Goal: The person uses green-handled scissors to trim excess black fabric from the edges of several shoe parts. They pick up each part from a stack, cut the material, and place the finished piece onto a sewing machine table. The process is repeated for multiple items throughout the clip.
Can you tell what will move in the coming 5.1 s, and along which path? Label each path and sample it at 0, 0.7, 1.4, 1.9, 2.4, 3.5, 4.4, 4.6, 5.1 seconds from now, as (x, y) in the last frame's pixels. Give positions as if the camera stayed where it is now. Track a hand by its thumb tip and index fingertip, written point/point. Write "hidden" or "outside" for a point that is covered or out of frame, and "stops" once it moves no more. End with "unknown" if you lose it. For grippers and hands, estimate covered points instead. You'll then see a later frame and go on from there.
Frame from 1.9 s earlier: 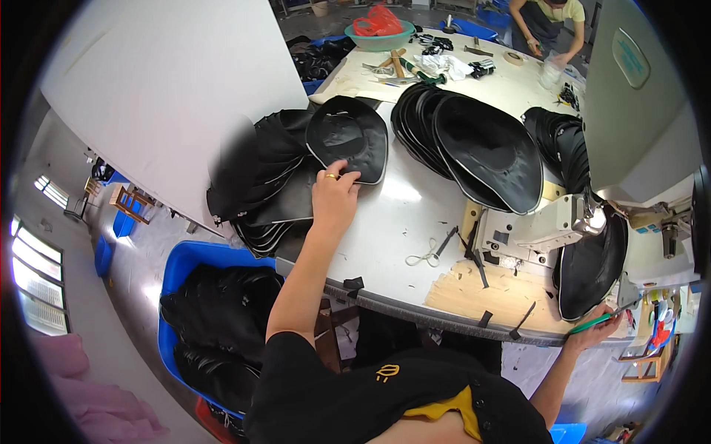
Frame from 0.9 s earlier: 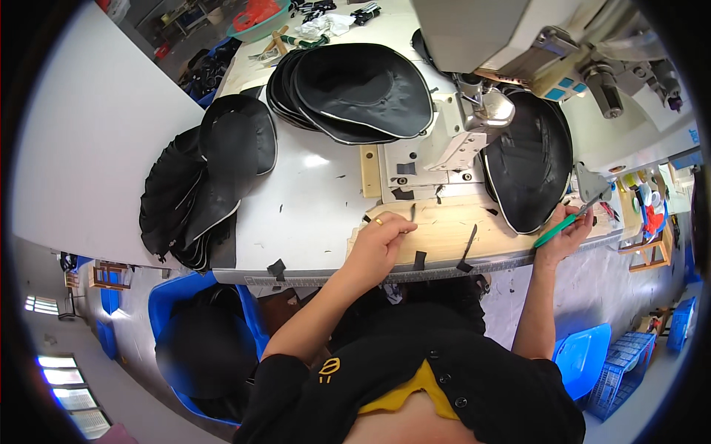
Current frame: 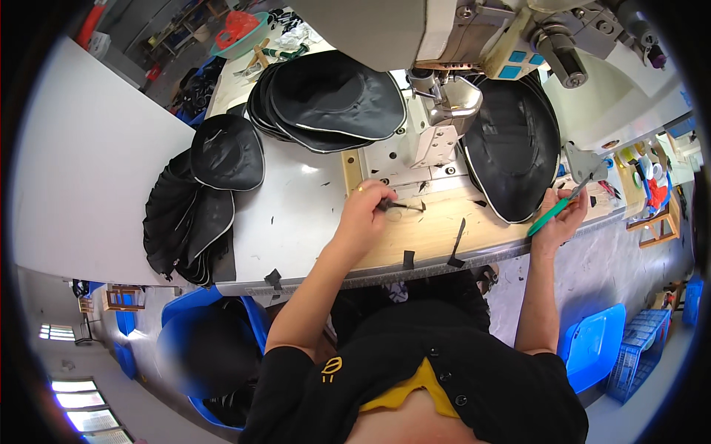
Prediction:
green and yellow handled scissors: (564, 202) (563, 203) (564, 203) (564, 201) (569, 200) (572, 192) (443, 213) (414, 207) (392, 210)
bunch of black fabric scraps and white cord: (391, 204) (405, 199) (410, 259) (419, 273) (418, 273) (278, 268) (279, 266) (280, 267) (291, 311)
left hand: (381, 204)/(391, 192) (390, 207)/(394, 189) (403, 268)/(414, 263) (404, 266)/(419, 254) (407, 268)/(414, 259) (281, 288)/(282, 274) (279, 277)/(280, 267) (277, 273)/(280, 268) (281, 298)/(278, 294)
right hand: (548, 191)/(579, 185) (547, 190)/(579, 185) (547, 190)/(579, 184) (546, 189)/(579, 183) (555, 187)/(585, 184) (556, 181)/(585, 176) (434, 235)/(437, 193) (418, 224)/(411, 186) (350, 260)/(335, 231)

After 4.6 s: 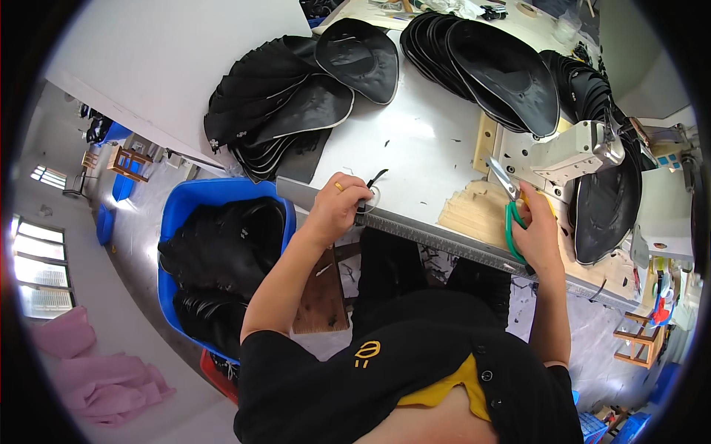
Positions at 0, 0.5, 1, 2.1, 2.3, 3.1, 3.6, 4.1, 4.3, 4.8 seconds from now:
bunch of black fabric scraps and white cord: (368, 193) (367, 243) (425, 223) (520, 238) (570, 275) (587, 324) (577, 345) hidden hidden hidden
left hand: (357, 198)/(367, 194) (357, 226)/(356, 219) (411, 223)/(409, 218) (424, 229)/(425, 209) (433, 219)/(437, 209) (442, 228)/(450, 221) (442, 223)/(450, 218) (439, 218)/(448, 212) (436, 217)/(446, 213) (444, 221)/(450, 216)
right hand: (512, 221)/(524, 186) (458, 220)/(460, 186) (413, 222)/(407, 207) (524, 252)/(529, 242) (576, 279)/(578, 272) (586, 325)/(586, 324) (577, 350)/(577, 349) (600, 339)/(613, 345) (613, 282)/(628, 292) (608, 266)/(619, 272)

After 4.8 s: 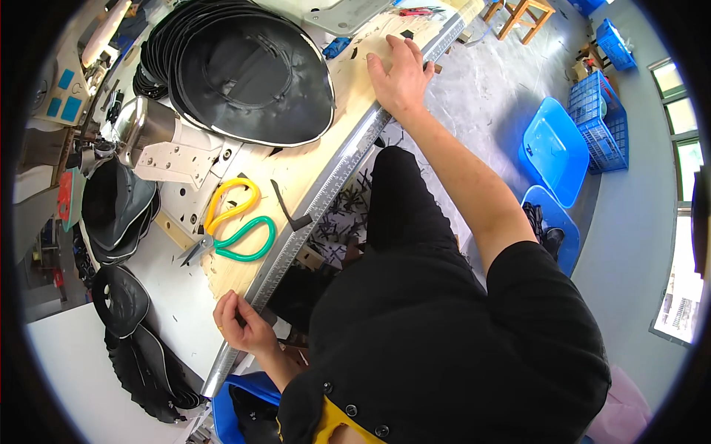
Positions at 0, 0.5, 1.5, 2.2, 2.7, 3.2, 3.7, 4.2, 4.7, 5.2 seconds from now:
left hand: (238, 300)/(233, 294) (240, 300)/(236, 295) (236, 296)/(231, 291) (253, 239)/(250, 233) (255, 240)/(253, 230) (254, 243)/(254, 232) (266, 243)/(263, 234) (226, 280)/(218, 279) (208, 287)/(202, 287) (151, 310)/(139, 299)
right hand: (372, 60)/(391, 40) (375, 64)/(385, 45) (377, 67)/(378, 54) (398, 64)/(405, 46) (423, 164)/(428, 149) (428, 191)/(429, 193) (414, 190)/(415, 186) (492, 434)/(488, 435) unknown

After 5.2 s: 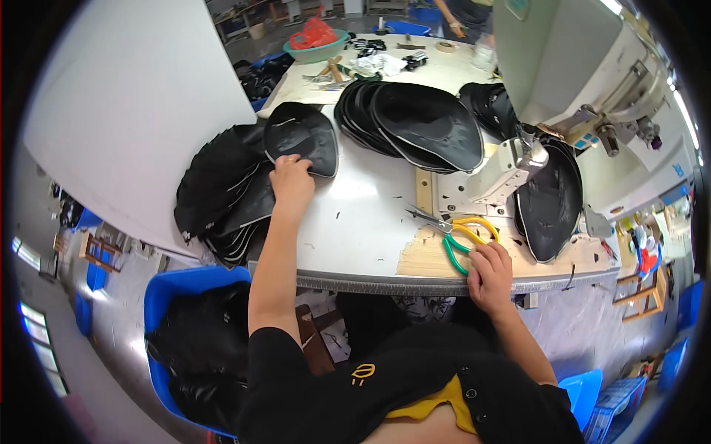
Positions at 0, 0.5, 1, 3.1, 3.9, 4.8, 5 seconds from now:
green and yellow handled scissors: (453, 231) (457, 233) (458, 234) (489, 252) (487, 234) (504, 251) (525, 255)
black shoe upper: (301, 137) (311, 136) (311, 136) (308, 139) (433, 249) (448, 276) (463, 272)
left hand: (307, 179)/(310, 161) (454, 180)/(462, 141) (411, 177)/(429, 154) (282, 122)/(266, 111) (410, 214)/(413, 185) (463, 229)/(466, 227) (459, 243)/(462, 223)
right hand: (473, 269)/(476, 250) (477, 271)/(478, 252) (468, 261)/(470, 236) (484, 261)/(499, 240) (471, 246)/(496, 207) (494, 258)/(509, 229) (510, 263)/(529, 238)

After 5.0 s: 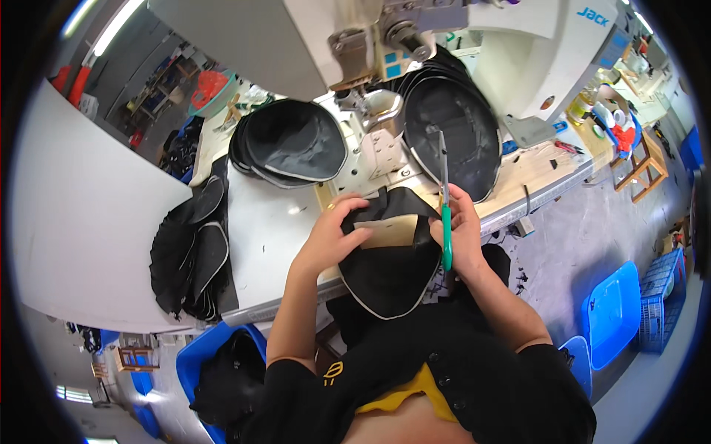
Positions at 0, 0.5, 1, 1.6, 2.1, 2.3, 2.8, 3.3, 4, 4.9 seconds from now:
green and yellow handled scissors: (446, 205) (516, 142) (515, 129) (507, 195) (482, 149) (468, 123) (461, 95) (517, 145) (517, 169) (516, 174)
black shoe upper: (389, 251) (455, 162) (454, 150) (459, 147) (438, 125) (434, 111) (433, 96) (441, 130) stops
left hand: (367, 227)/(363, 206) (430, 231)/(410, 196) (444, 199)/(429, 172) (448, 188)/(433, 166) (462, 209)/(451, 168) (464, 189)/(449, 148) (460, 170)/(436, 130) (258, 205)/(245, 187) (188, 249)/(188, 245) (208, 276)/(210, 261)
right hand: (431, 221)/(442, 185) (498, 148)/(514, 123) (497, 131)/(516, 109) (496, 195)/(519, 171) (476, 153)/(496, 130) (467, 125)/(483, 102) (456, 100)/(470, 78) (507, 130)/(524, 118) (504, 165)/(523, 149) (503, 168)/(523, 151)

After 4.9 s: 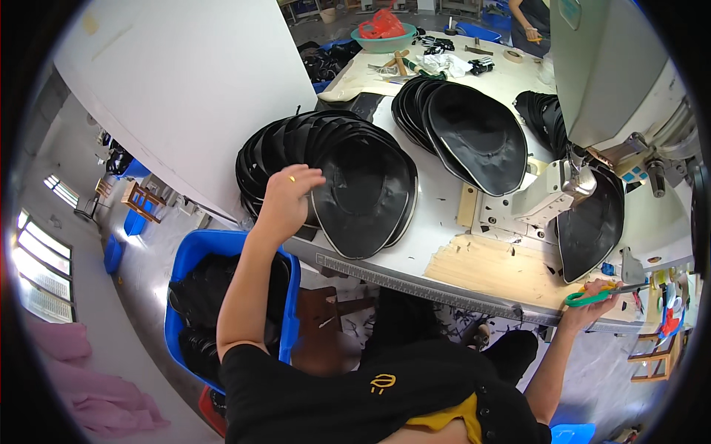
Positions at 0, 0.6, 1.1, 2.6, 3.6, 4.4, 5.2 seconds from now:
black shoe upper: (359, 198) (365, 196) (371, 203) (396, 213) (486, 156) (487, 143) (487, 143)
black shoe upper with flower ornaments: hidden hidden hidden hidden (363, 176) (375, 191) (359, 195)
left hand: (307, 190)/(320, 178) (348, 134)/(351, 129) (339, 147)/(341, 139) (356, 165)/(365, 157) (471, 115)/(461, 76) (360, 138)/(351, 122) (338, 143)/(337, 123)

